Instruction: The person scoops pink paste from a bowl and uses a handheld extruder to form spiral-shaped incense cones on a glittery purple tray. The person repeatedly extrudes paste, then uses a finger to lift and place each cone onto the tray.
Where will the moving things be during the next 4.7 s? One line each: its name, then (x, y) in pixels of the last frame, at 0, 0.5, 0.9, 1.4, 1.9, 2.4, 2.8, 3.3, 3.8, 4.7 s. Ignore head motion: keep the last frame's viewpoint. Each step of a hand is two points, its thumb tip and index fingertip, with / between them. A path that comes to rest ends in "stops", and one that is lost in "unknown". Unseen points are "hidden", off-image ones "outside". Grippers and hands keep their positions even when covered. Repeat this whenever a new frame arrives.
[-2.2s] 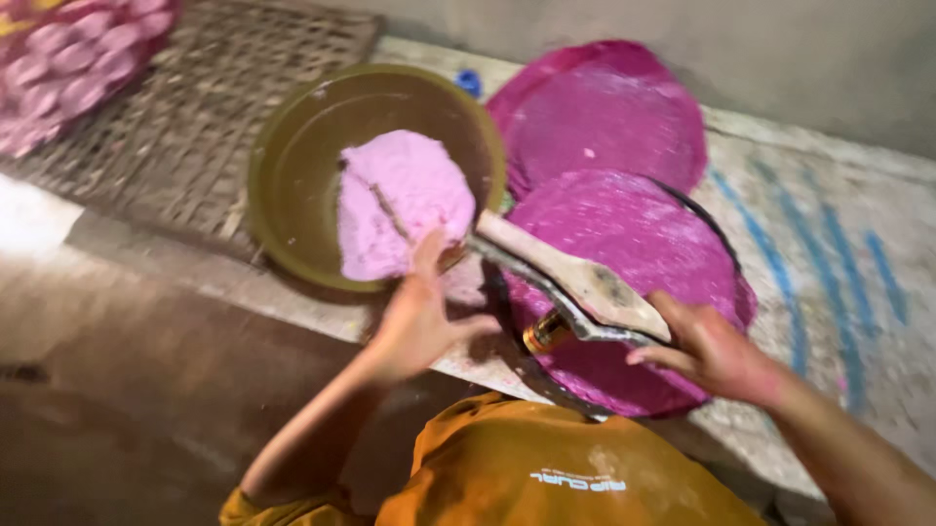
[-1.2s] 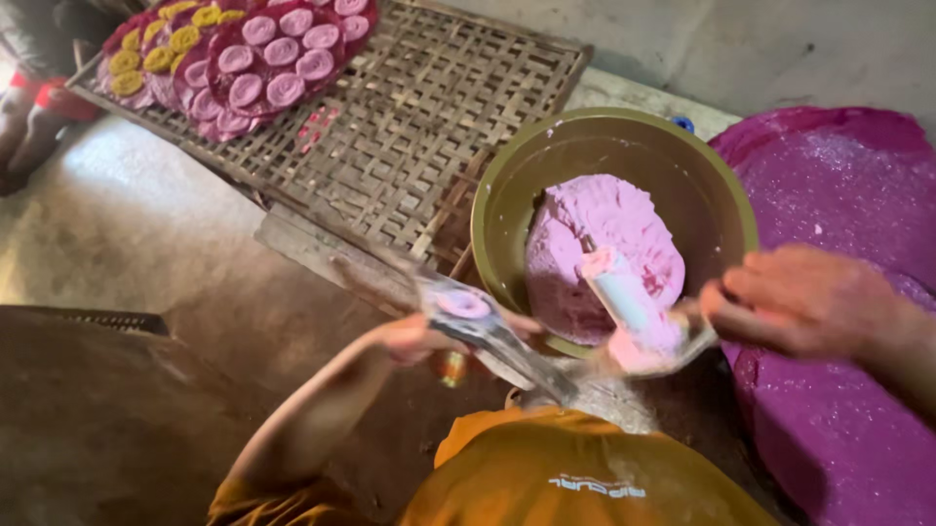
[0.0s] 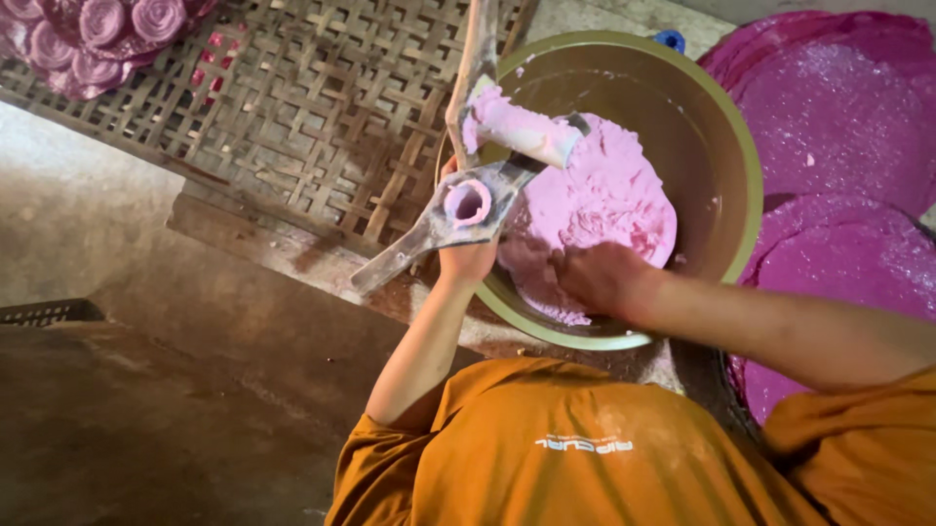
wooden hand-press extruder with metal nozzle: (471, 187) (538, 211) (542, 240) (546, 224) (551, 213) (507, 164) (539, 145) (609, 255) outside outside
thin spatula stick: hidden (661, 271) (661, 258) (657, 265) (664, 270) (578, 235) (590, 213) (559, 218) (531, 222) (531, 222)
left hand: (507, 197)/(470, 155) (547, 233)/(528, 162) (556, 266)/(562, 214) (565, 253)/(556, 188) (568, 228)/(548, 156) (525, 168)/(502, 130) (547, 163)/(527, 107) (609, 305)/(615, 240) (855, 488)/(891, 447) (781, 337)/(745, 308)
right hand: (576, 275)/(574, 262) (718, 286)/(681, 276) (622, 296)/(605, 272) (612, 289)/(601, 264) (625, 286)/(612, 255) (593, 267)/(589, 225) (615, 245)/(615, 210) (736, 268)/(771, 179) outside outside

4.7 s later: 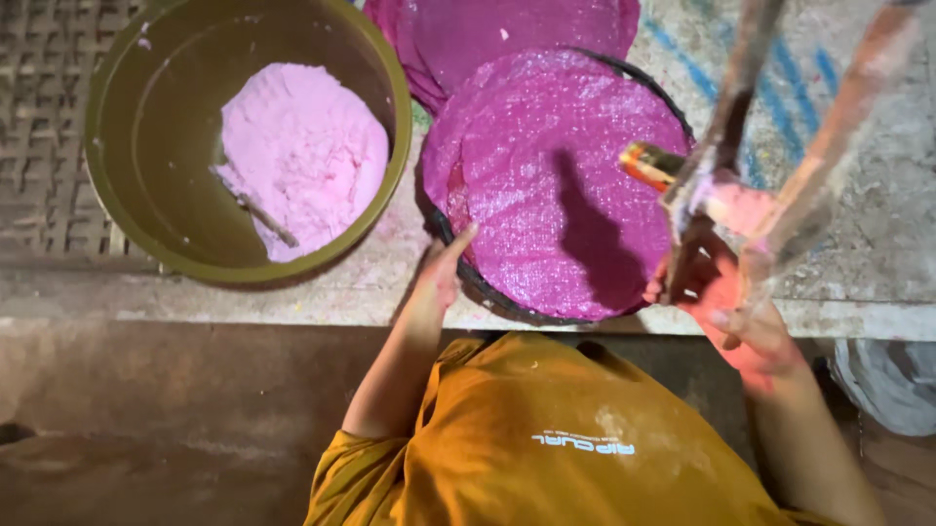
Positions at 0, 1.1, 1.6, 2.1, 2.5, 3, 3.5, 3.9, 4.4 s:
wooden hand-press extruder with metal nozzle: (717, 197) (517, 211) (497, 191) (477, 183) (488, 186) (487, 200) (446, 173) (510, 192) (540, 177)
round black tray with glittery purple sheet: (559, 187) (439, 148) stops
left hand: (475, 230)/(461, 216) (297, 127)/(388, 69) (342, 153)/(349, 124) (317, 139)/(331, 131) (328, 140)/(341, 130) (314, 152)/(331, 137) (264, 122)/(281, 113) (338, 139)/(360, 122) (390, 146)/(446, 131)
right hand: (708, 319)/(681, 234) (603, 225)/(542, 251) (583, 186)/(592, 241) (542, 195)/(559, 236) (560, 191)/(571, 227) (570, 206)/(589, 263) (512, 186)/(535, 230) (593, 192)/(598, 250) (614, 192)/(586, 237)

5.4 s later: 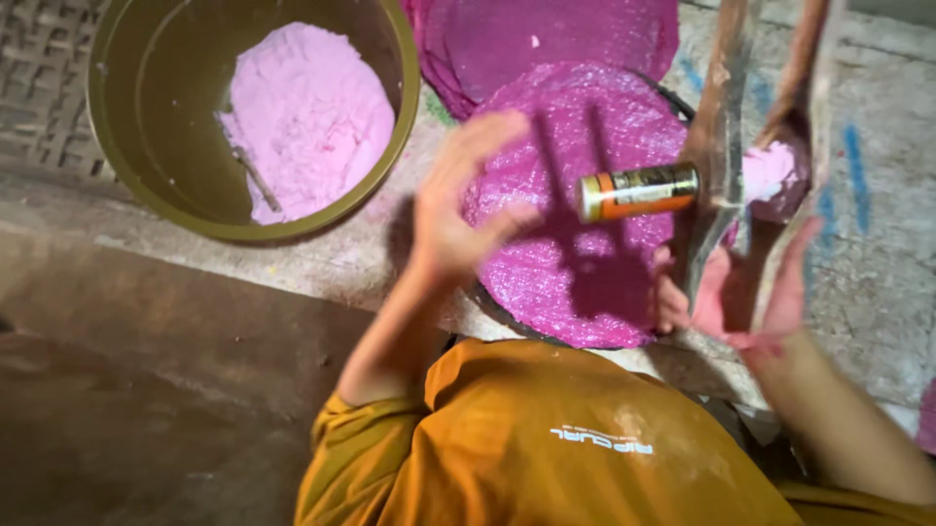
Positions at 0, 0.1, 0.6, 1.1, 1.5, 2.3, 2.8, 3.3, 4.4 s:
wooden hand-press extruder with metal nozzle: (739, 178) (722, 194) (675, 239) (674, 240) (668, 226) (626, 228) (578, 216) (578, 223) (559, 185)
left hand: (533, 208)/(519, 133) (601, 259)/(579, 179) (615, 304)/(630, 285) (607, 314)/(633, 289) (563, 259)/(509, 240) (440, 116)/(541, 71) (458, 153)/(473, 147) (445, 152)/(462, 153) (414, 100)/(442, 101)
right hand: (820, 224)/(663, 257) (769, 235)/(653, 281) (689, 353)/(662, 366) (680, 357)/(654, 372) (684, 307)/(624, 320) (699, 224)/(633, 260) (630, 229)/(622, 277) (633, 232)/(623, 275) (621, 201)/(633, 251)

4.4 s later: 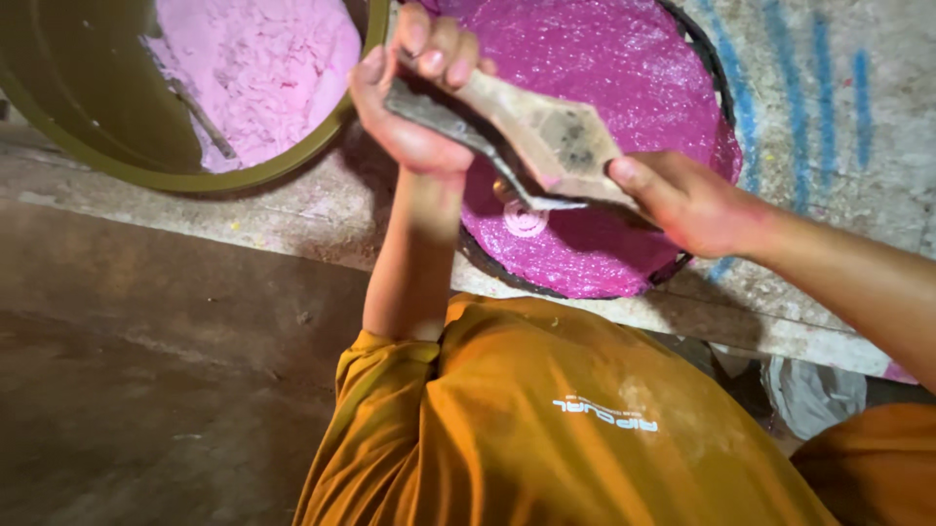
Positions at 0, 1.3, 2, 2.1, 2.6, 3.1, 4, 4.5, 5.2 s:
wooden hand-press extruder with metal nozzle: (553, 150) (529, 167) (587, 227) (591, 224) (621, 202) (669, 216) (419, 130) (401, 143) (611, 139)
left hand: (376, 52)/(410, 53) (342, 60)/(381, 61) (408, 118)/(493, 107) (454, 139)/(508, 140) (505, 250)/(506, 196) (518, 246)/(546, 180) (472, 179)/(430, 116) (447, 181)/(394, 122) (564, 174)/(569, 142)
right hand: (621, 165)/(632, 218) (600, 173)/(618, 223) (667, 235)/(632, 281) (667, 238)/(632, 286) (686, 227)/(624, 244) (736, 260)/(651, 258) (584, 228)/(572, 224) (576, 243)/(562, 228) (644, 219)/(610, 182)

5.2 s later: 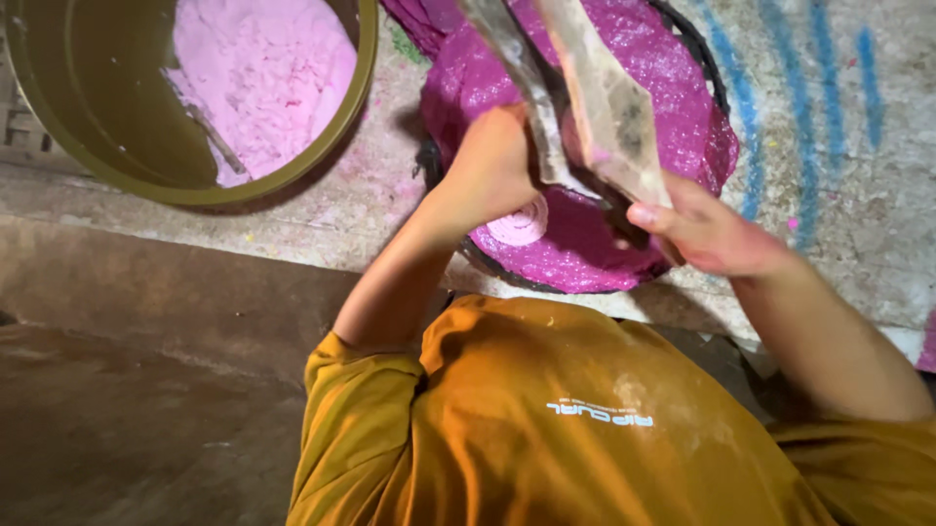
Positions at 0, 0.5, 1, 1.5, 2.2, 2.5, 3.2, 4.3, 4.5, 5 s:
wooden hand-press extruder with metal nozzle: (600, 131) (722, 148) (568, 172) (526, 164) (522, 141) (539, 179) (527, 180) (547, 199) (584, 176) (566, 169)
left hand: (555, 170)/(559, 138) (470, 171)/(453, 148) (383, 84)/(463, 43) (373, 85)/(415, 104) (344, 58)/(394, 80) (355, 95)/(405, 115) (338, 99)/(387, 122) (376, 113)/(415, 137) (432, 78)/(465, 104) (342, 25)/(408, 73)
right hand: (635, 209)/(603, 175) (739, 232)/(691, 209) (634, 190)/(616, 248) (574, 169)/(601, 216) (580, 150)/(603, 194) (606, 183)/(622, 231) (588, 184)/(609, 232) (608, 204)/(626, 249) (654, 182)/(669, 234) (665, 191)/(687, 249)

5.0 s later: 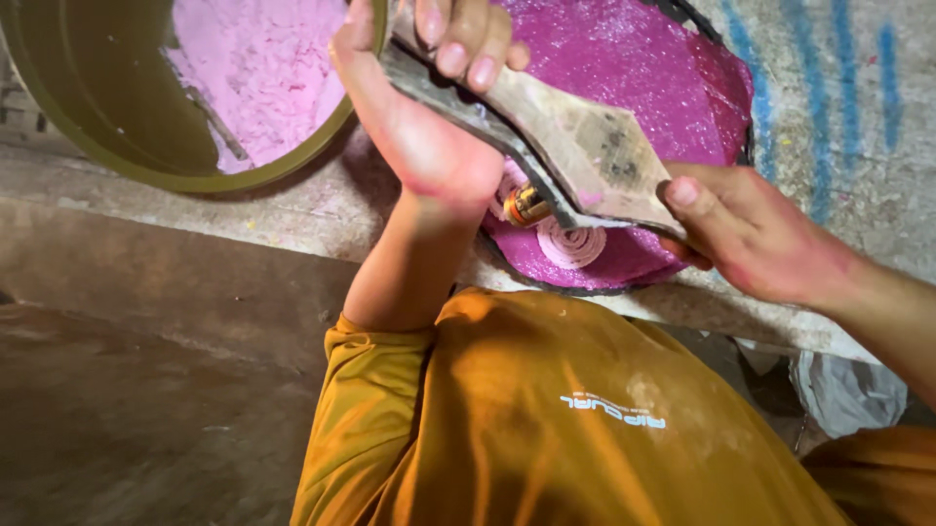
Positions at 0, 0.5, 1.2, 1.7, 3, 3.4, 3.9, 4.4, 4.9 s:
wooden hand-press extruder with metal nozzle: (585, 161) (627, 129) (636, 114) (587, 95) (637, 113) (650, 127) (676, 141) (683, 146) (698, 146)
left hand: (366, 12)/(432, 62) outside/(511, 27) outside/(521, 14) outside/(472, 3) (470, 174)/(474, 155) (463, 184)/(467, 176) (460, 193)/(485, 172) (456, 201)/(478, 178) (454, 174)/(470, 146)
right hand: (681, 184)/(701, 243) (694, 147)/(709, 202) (695, 130)/(711, 180) (638, 111)/(652, 158) (695, 155)/(643, 169) (709, 175)/(649, 190) (727, 190)/(663, 200) (732, 197)/(664, 205) (745, 202)/(673, 210)

